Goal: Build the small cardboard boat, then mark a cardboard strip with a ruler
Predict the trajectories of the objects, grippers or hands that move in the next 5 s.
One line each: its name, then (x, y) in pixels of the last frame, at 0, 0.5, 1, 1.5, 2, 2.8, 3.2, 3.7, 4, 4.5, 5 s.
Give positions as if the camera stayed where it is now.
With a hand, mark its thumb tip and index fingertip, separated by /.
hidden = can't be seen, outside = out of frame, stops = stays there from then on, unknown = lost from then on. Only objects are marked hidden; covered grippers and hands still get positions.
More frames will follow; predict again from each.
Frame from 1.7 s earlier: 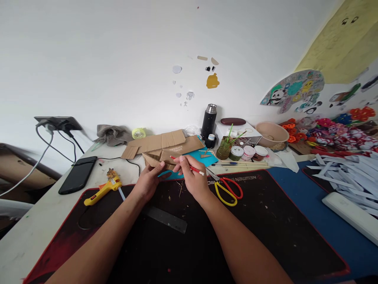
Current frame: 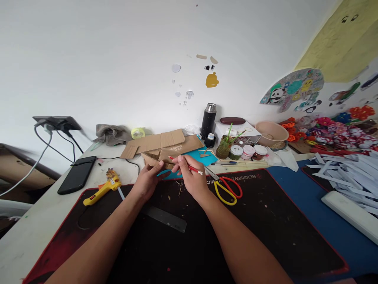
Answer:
red pencil: (186, 165) (184, 167) (184, 167) (188, 164) (188, 164) (196, 159) (189, 163) (190, 163) (195, 160) stops
right hand: (179, 155)/(171, 164) (178, 156)/(169, 163) (176, 156)/(168, 164) (181, 154)/(173, 161) (181, 154)/(172, 161) (191, 147)/(181, 156) (181, 153)/(173, 161) (183, 152)/(175, 160) (190, 148)/(180, 156) stops

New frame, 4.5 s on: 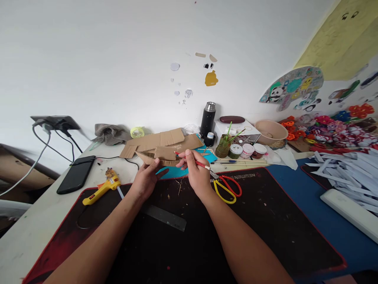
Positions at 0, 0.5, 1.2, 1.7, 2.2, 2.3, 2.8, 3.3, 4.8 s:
right hand: (187, 148)/(178, 156) (186, 148)/(177, 157) (186, 149)/(177, 157) (184, 150)/(176, 158) (189, 147)/(180, 155) (189, 147)/(179, 155) (186, 148)/(177, 157) (185, 150)/(176, 158) (179, 153)/(170, 161)

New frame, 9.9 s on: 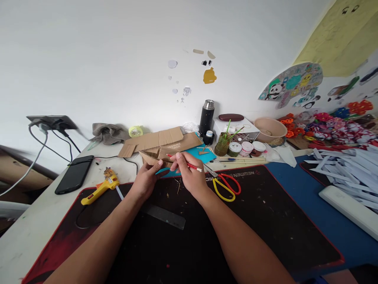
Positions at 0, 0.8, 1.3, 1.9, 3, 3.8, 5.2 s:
red pencil: (184, 162) (181, 164) (181, 164) (191, 158) (187, 160) stops
right hand: (177, 153)/(169, 161) (175, 154)/(167, 162) (173, 154)/(166, 163) (186, 147)/(176, 156) (181, 149)/(172, 159) stops

